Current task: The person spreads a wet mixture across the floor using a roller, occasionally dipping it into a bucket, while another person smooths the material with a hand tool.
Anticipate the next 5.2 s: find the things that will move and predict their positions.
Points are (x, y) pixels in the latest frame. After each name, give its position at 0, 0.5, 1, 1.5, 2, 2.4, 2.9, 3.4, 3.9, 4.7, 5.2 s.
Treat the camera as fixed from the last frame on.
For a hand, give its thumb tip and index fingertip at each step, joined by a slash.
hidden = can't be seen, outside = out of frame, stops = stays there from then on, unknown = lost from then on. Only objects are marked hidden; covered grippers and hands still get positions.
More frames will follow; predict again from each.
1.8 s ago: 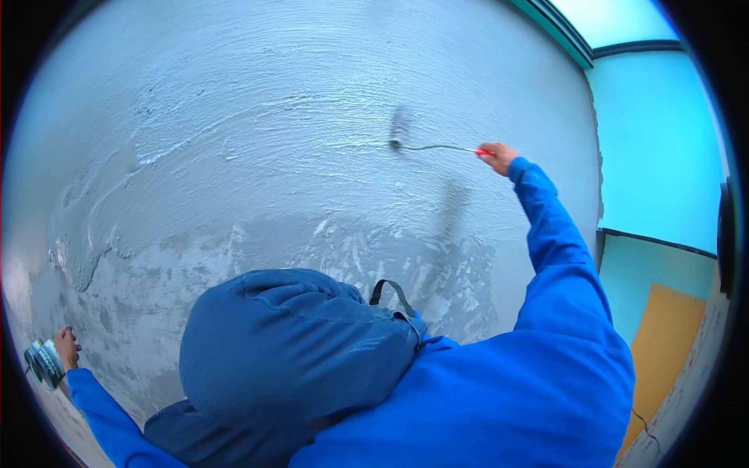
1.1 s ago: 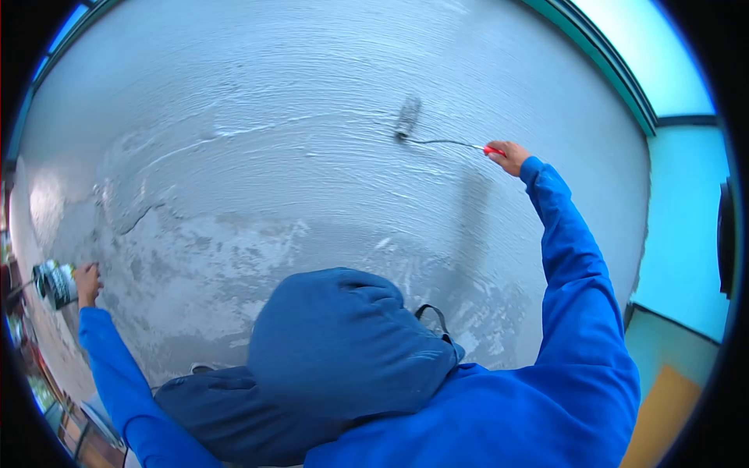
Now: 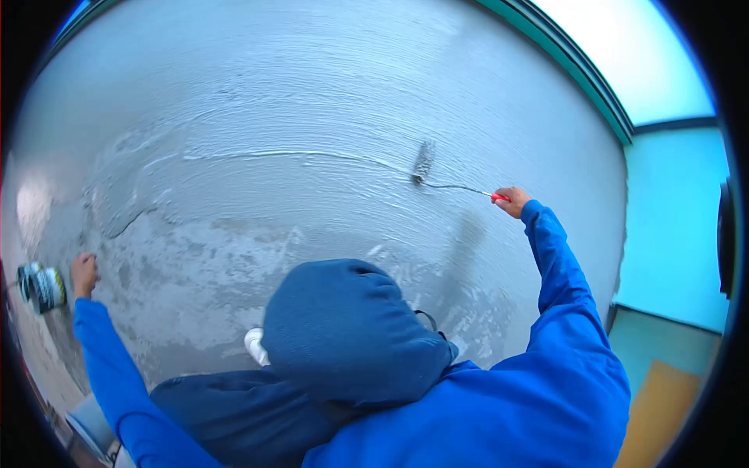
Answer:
paint roller with red handle: (449, 186) (480, 208) (240, 169) (346, 191) (504, 256) (370, 211) (276, 209) (504, 252) (465, 192) (342, 155) (513, 248)
left hand: (91, 256)/(95, 258) (86, 260)/(90, 261) (89, 265)/(92, 265) (91, 261)/(94, 263) (88, 258)/(91, 258) (90, 260)/(92, 262) (87, 265)/(90, 266) (83, 253)/(86, 254) (78, 261)/(80, 262) (85, 273)/(88, 272) (80, 259)/(83, 257)
right hand: (496, 203)/(493, 199) (526, 225)/(522, 221) (287, 161)/(287, 155) (402, 197)/(399, 190) (542, 268)/(540, 263) (425, 219)/(421, 210) (328, 206)/(329, 201) (543, 265)/(541, 260) (509, 206)/(505, 202) (392, 159)/(392, 155) (551, 259)/(549, 255)

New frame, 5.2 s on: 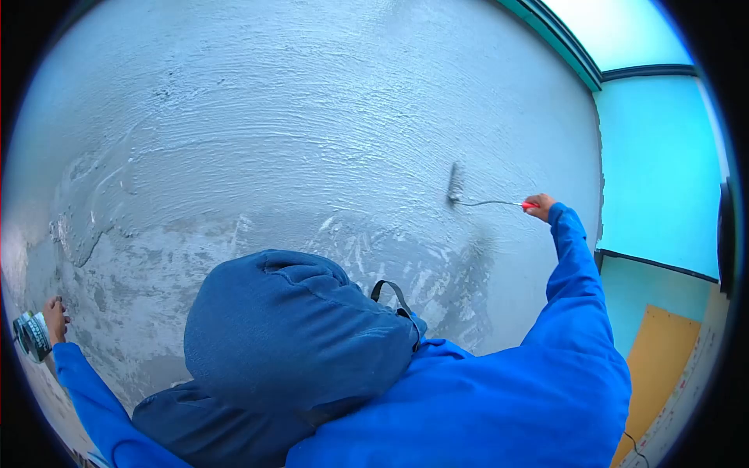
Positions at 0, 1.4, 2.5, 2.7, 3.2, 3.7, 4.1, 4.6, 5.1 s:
paint roller with red handle: (482, 202) (152, 125) (50, 221) (35, 228) (63, 193) (85, 170) (54, 194) (151, 145) (158, 92)
left hand: (56, 298)/(58, 295) (58, 286)/(59, 280) (35, 292)/(34, 284) (46, 296)/(45, 289) (28, 304)/(26, 296) unknown
right hand: (526, 212)/(524, 208) (185, 99)/(189, 94) (53, 201)/(58, 191) (34, 210)/(38, 200) (69, 182)/(75, 173) (98, 159)/(104, 152) (66, 185)/(73, 181) (171, 132)/(183, 122) (181, 63)/(187, 58)

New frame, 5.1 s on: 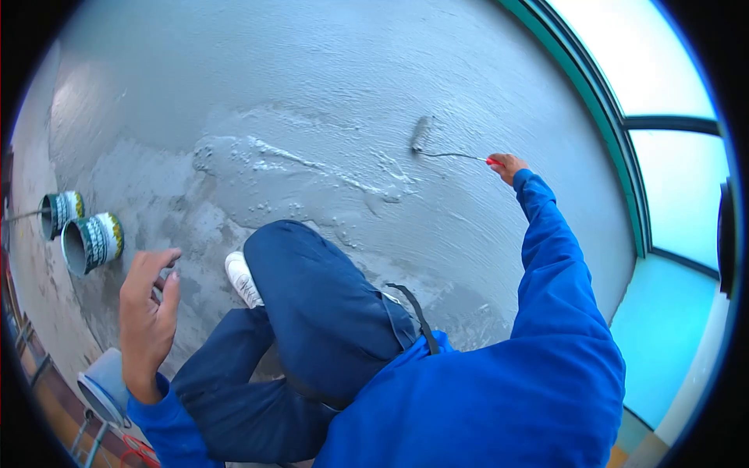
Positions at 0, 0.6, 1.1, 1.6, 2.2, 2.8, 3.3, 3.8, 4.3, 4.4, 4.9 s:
paint roller with red handle: (447, 153) (254, 114) (421, 199) (388, 194) (210, 128) (409, 234) (344, 219) (172, 180) (205, 182) (242, 192) (449, 236)
left hand: (171, 280)/(175, 256) (155, 286)/(154, 262) (177, 264)/(185, 237) (175, 269)/(179, 242) (151, 301)/(149, 277) (173, 274)/(179, 248) (161, 282)/(164, 259) (152, 328)/(146, 306) (156, 328)/(150, 306) (153, 324)/(147, 301) (163, 304)/(168, 278)
right hand: (491, 165)/(489, 159) (292, 122)/(298, 118) (463, 227)/(465, 220) (437, 213)/(437, 205) (240, 137)/(245, 132) (448, 264)/(450, 257) (389, 243)/(390, 233) (203, 185)/(211, 179) (242, 196)/(251, 192) (282, 221)/(288, 217) (494, 258)/(494, 250)

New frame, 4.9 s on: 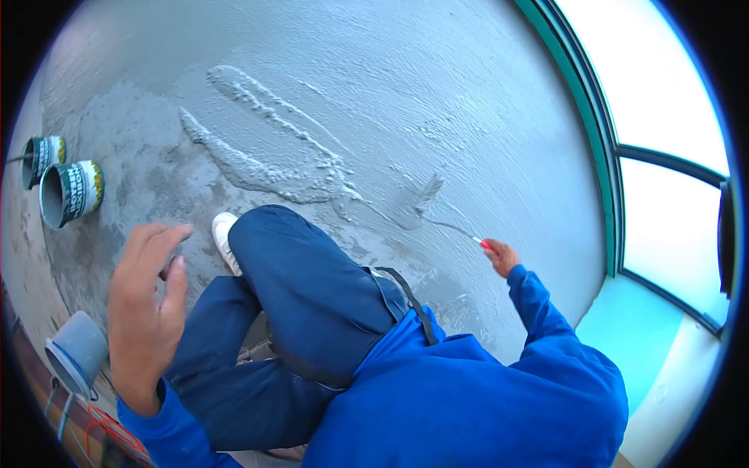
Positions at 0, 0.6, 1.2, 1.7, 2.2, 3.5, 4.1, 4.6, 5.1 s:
paint roller with red handle: (445, 223) (359, 160) (466, 283) (382, 230) (454, 291) (465, 294) (433, 266) (495, 293) (426, 165)
left hand: (174, 266)/(185, 233) (192, 235)/(204, 207) (215, 212)/(229, 188) (220, 224)/(232, 199) (245, 213)/(256, 192) (239, 208)/(253, 187) (243, 207)/(255, 187) (247, 204)/(259, 184) (231, 231)/(245, 208)
right hand: (485, 251)/(486, 242) (407, 178)/(407, 172) (490, 311)/(492, 305) (425, 254)/(424, 246) (481, 316)/(481, 310) (486, 322)/(487, 317) (462, 293)/(462, 285) (512, 320)/(513, 315) (459, 194)/(459, 186)

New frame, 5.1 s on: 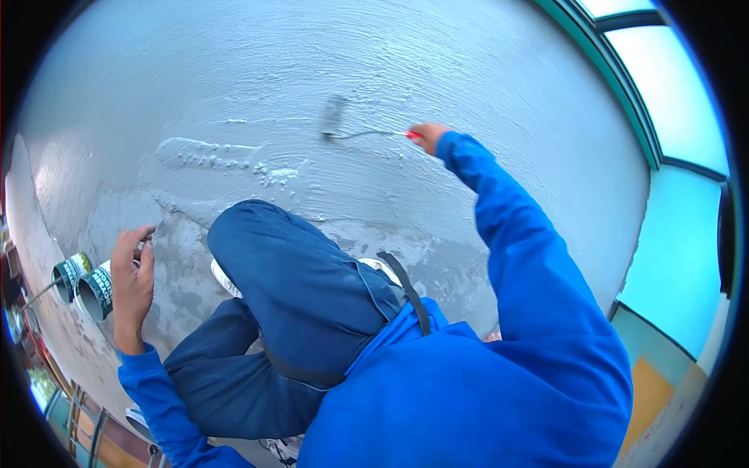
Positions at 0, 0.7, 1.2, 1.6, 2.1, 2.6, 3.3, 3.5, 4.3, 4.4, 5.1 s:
paint roller with red handle: (363, 132) (474, 155) (307, 124) (448, 133) (401, 124) (416, 110) (358, 152) (252, 144) (153, 175) (129, 194) (194, 214)
left hand: (146, 247)/(151, 228) (143, 254)/(146, 235) (142, 253)/(145, 236) (140, 253)/(143, 236) (143, 254)/(145, 236) (144, 255)/(147, 237) (139, 251)/(143, 233) (124, 267)/(127, 248) (131, 340)/(123, 327) (124, 332)/(120, 324) (173, 329)/(177, 309)
right hand: (411, 141)/(409, 135) (518, 168)/(516, 163) (359, 122)/(359, 118) (492, 146)/(491, 145) (449, 134)/(447, 130) (459, 125)/(459, 123) (410, 161)/(407, 153) (297, 145)/(299, 138) (170, 155)/(173, 147) (139, 176)/(144, 169) (209, 221)/(221, 215)

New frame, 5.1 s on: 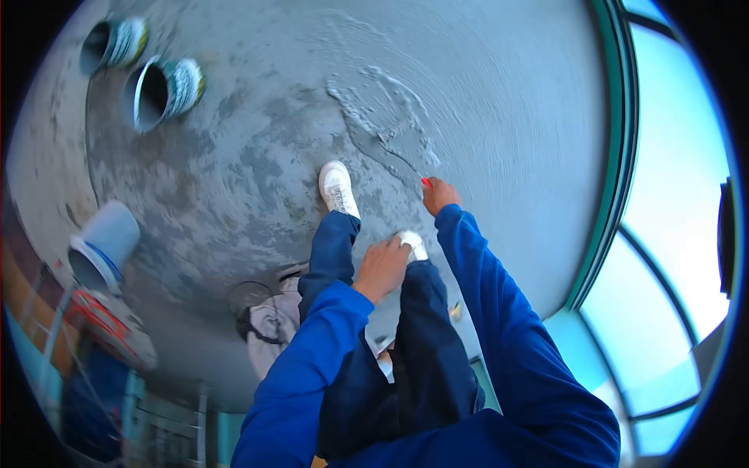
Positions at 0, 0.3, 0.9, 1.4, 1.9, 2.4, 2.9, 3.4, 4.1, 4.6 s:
paint roller with red handle: (400, 157) (451, 216) (453, 221) (414, 193) (399, 134) (310, 74) (180, 6) (142, 46) (115, 45) hidden
green printed bucket with white handle: (165, 92) (165, 92) (162, 94) (165, 99) (119, 147) (79, 165) (77, 150) stops
green printed bucket with mixing rod: (114, 43) (114, 43) (114, 43) (114, 43) (114, 43) (114, 43) (114, 43) (114, 43) (95, 43) hidden
left hand: (398, 261)/(405, 249) (387, 266)/(393, 253) (144, 145)/(133, 141) (130, 98)/(130, 102) (67, 163)/(70, 167) (44, 179)/(46, 183) (50, 169)/(52, 171) (51, 98)/(54, 97) unknown
right hand: (426, 189)/(427, 186) (461, 253)/(463, 250) (449, 257)/(452, 254) (414, 243)/(414, 247) (413, 188)/(411, 194) (317, 131)/(322, 147) (173, 28)/(183, 34) (115, 89)/(132, 92) (90, 73)/(100, 80) unknown

